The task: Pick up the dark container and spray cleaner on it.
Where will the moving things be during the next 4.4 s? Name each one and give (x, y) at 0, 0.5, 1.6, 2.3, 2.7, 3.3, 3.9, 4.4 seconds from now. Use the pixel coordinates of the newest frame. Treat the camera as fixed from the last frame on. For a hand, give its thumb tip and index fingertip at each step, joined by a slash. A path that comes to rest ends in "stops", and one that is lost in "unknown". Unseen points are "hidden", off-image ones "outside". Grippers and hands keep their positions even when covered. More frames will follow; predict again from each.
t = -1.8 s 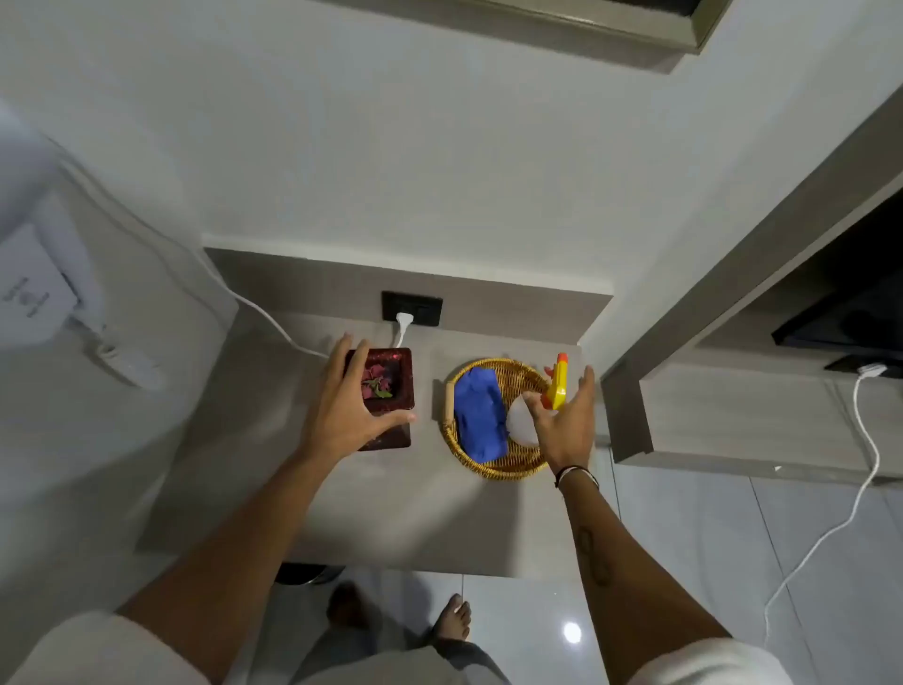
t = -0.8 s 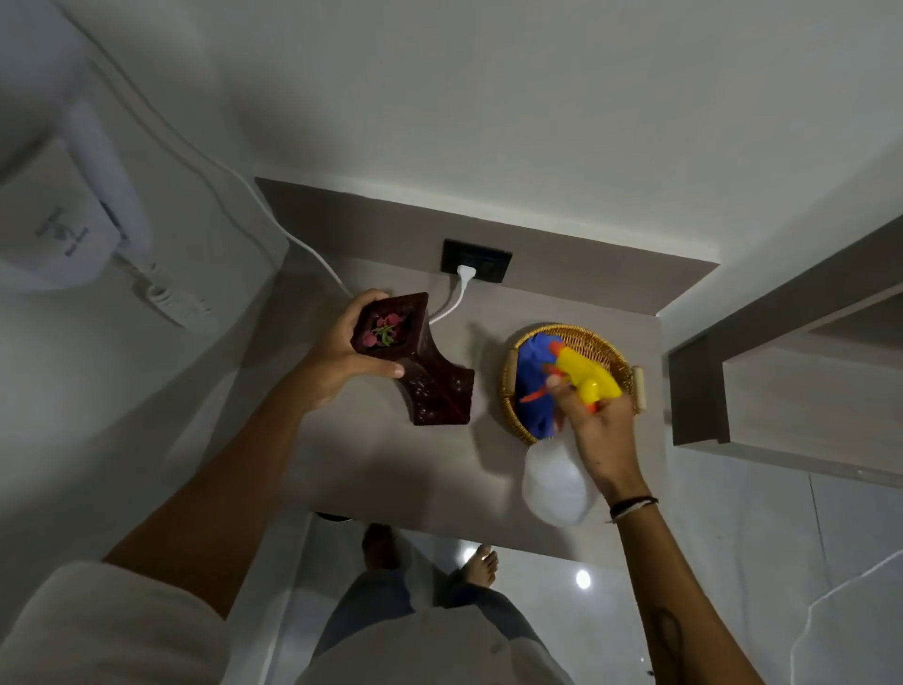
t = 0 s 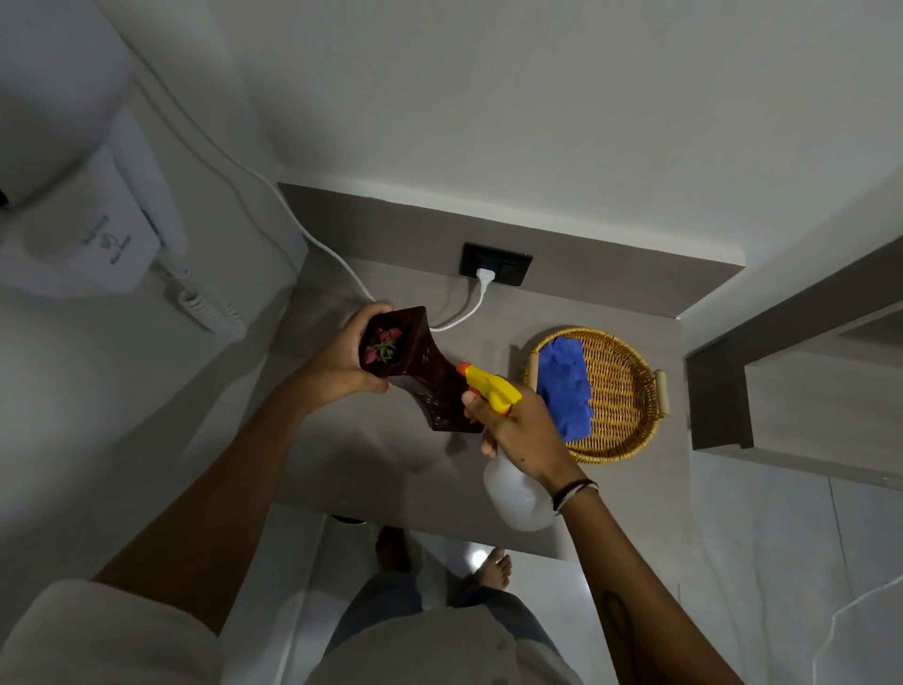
dark red vase-shaped container: (419, 367) (422, 367) (410, 381) (415, 389) (414, 368) (409, 366) (410, 369) (417, 383)
spray bottle with yellow trigger: (508, 455) (514, 462) (461, 494) (498, 507) (490, 507) (467, 480) (492, 477) (485, 485)
left hand: (387, 398)/(396, 316) (388, 401)/(401, 320) (387, 417)/(379, 331) (401, 426)/(377, 323) (417, 374)/(379, 324) (377, 415)/(367, 349) (378, 417)/(374, 326) (402, 371)/(376, 361)
right hand: (468, 393)/(465, 361) (473, 397)/(469, 366) (430, 423)/(429, 391) (475, 436)/(484, 445) (462, 438)/(469, 449) (429, 415)/(438, 420) (465, 413)/(471, 422) (449, 428)/(454, 432)

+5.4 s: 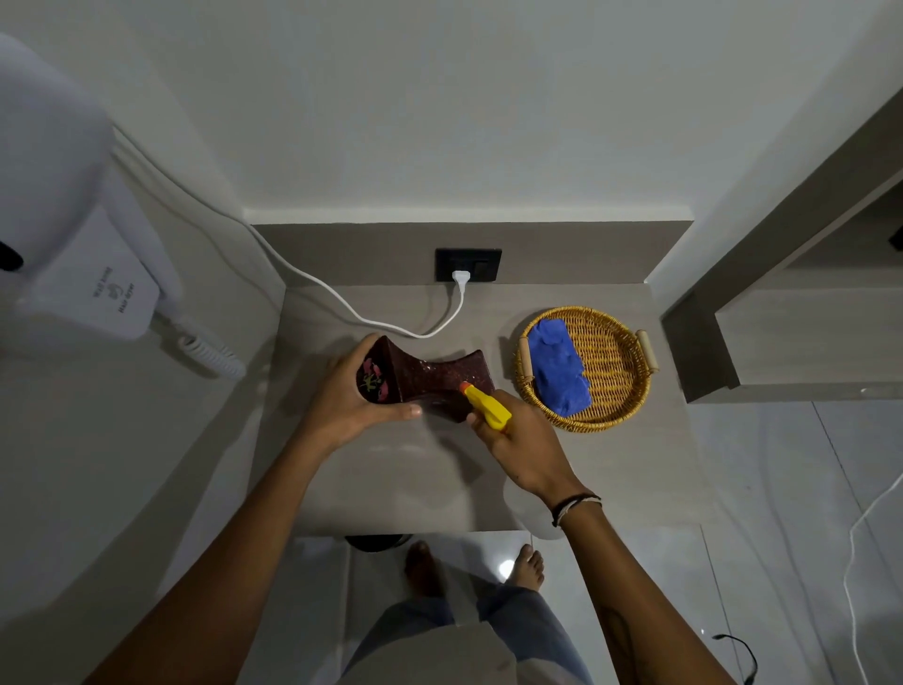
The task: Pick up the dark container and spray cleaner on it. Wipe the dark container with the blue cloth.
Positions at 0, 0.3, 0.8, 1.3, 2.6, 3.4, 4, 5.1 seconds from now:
spray bottle with yellow trigger: (516, 463) (518, 476) (515, 477) (571, 422) (625, 349) stops
blue cloth: (557, 367) (557, 367) (557, 367) (557, 367) (557, 367) (546, 338) (398, 396) (470, 376)
left hand: (425, 412)/(393, 345) (439, 406)/(394, 348) (412, 353)/(388, 377) (409, 350)/(379, 382) (417, 339)/(382, 361) (407, 372)/(396, 346) (388, 385)/(378, 364) (409, 374)/(381, 353)
right hand: (471, 413)/(482, 419) (472, 427)/(483, 433) (465, 427)/(473, 431) (543, 383)/(548, 369) (633, 332)/(675, 320) (546, 367)/(542, 331) (405, 433)/(403, 384) (474, 414)/(468, 370)

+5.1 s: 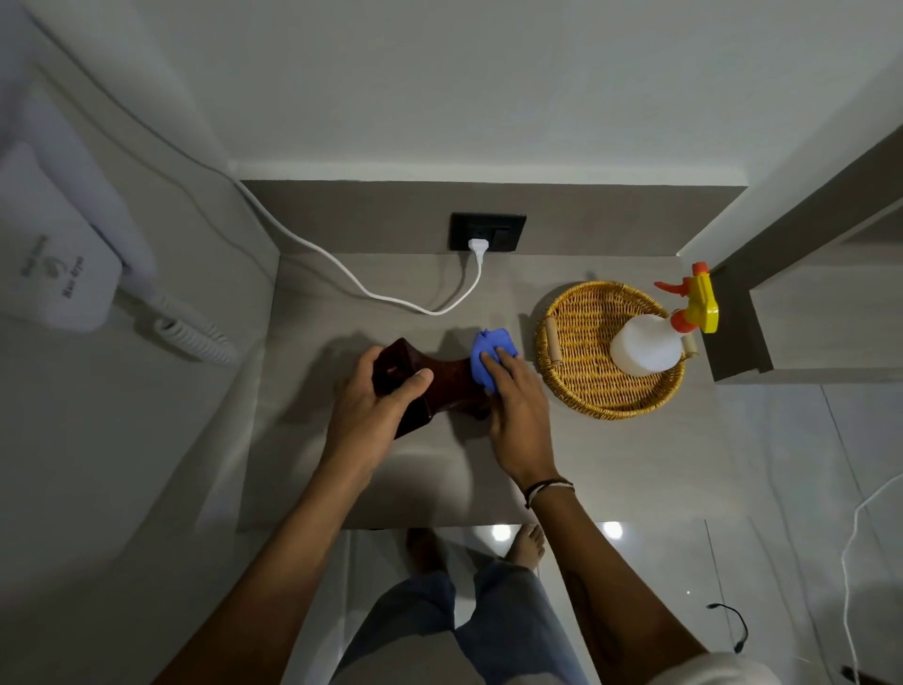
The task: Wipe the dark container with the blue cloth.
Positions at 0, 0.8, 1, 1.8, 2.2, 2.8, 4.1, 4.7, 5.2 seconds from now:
dark red vase-shaped container: (437, 383) (447, 374) (454, 383) (435, 394) (443, 385) (461, 377) (439, 400) (464, 396) (455, 395)
blue cloth: (492, 360) (506, 351) (521, 361) (451, 377) (497, 354) (502, 347) (492, 366) (509, 351) (509, 366)
left hand: (431, 363)/(394, 335) (469, 394)/(412, 340) (460, 356)/(409, 359) (431, 350)/(408, 390) (468, 386)/(397, 330) (486, 418)/(456, 336) (425, 352)/(393, 354) (476, 443)/(428, 339) (475, 441)/(439, 340)
right hand: (496, 403)/(490, 353) (502, 362)/(500, 330) (513, 369)/(514, 339) (456, 408)/(445, 363) (490, 388)/(484, 348) (498, 373)/(492, 339) (485, 406)/(485, 361) (505, 389)/(507, 348) (497, 397)/(492, 363)

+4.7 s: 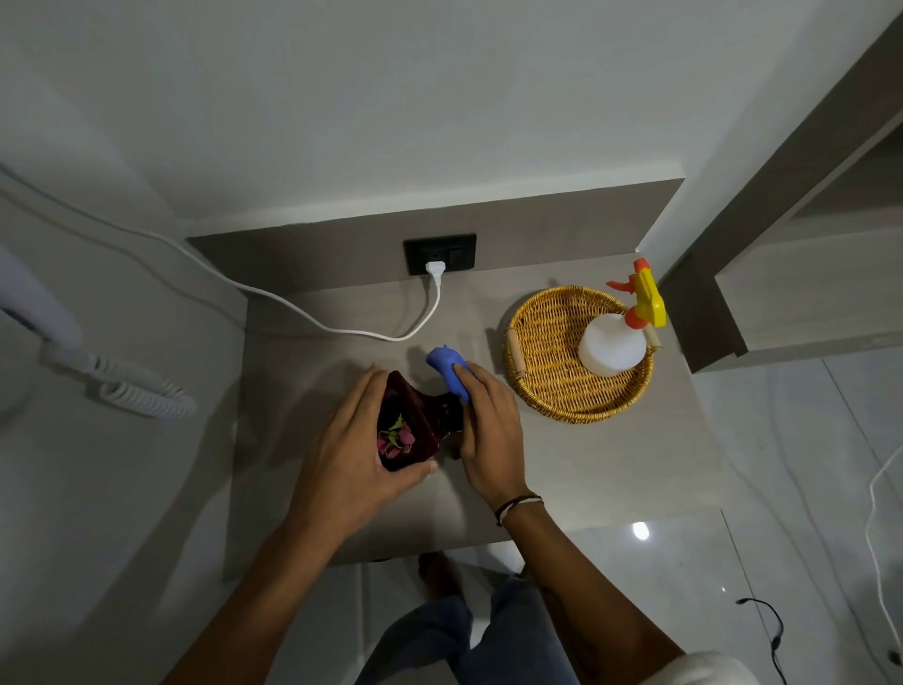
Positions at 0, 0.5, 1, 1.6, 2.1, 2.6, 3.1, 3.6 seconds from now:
dark red vase-shaped container: (419, 421) (408, 421) (416, 417) (415, 422) (414, 410) (401, 409) (412, 403) (438, 378)
blue cloth: (450, 373) (453, 386) (458, 388) (490, 399) (377, 390) (445, 390) (474, 378) (535, 323)
left hand: (435, 466)/(380, 369) (430, 466)/(389, 369) (434, 463)/(397, 364) (402, 397)/(369, 391) (413, 455)/(385, 395) (421, 458)/(378, 378) (442, 434)/(387, 351) (478, 412)/(416, 324)
right hand: (466, 408)/(462, 367) (459, 416)/(450, 383) (466, 412)/(453, 382) (498, 399)/(497, 373) (411, 427)/(387, 380) (456, 438)/(444, 383) (500, 403)/(481, 364) (528, 369)/(530, 325)

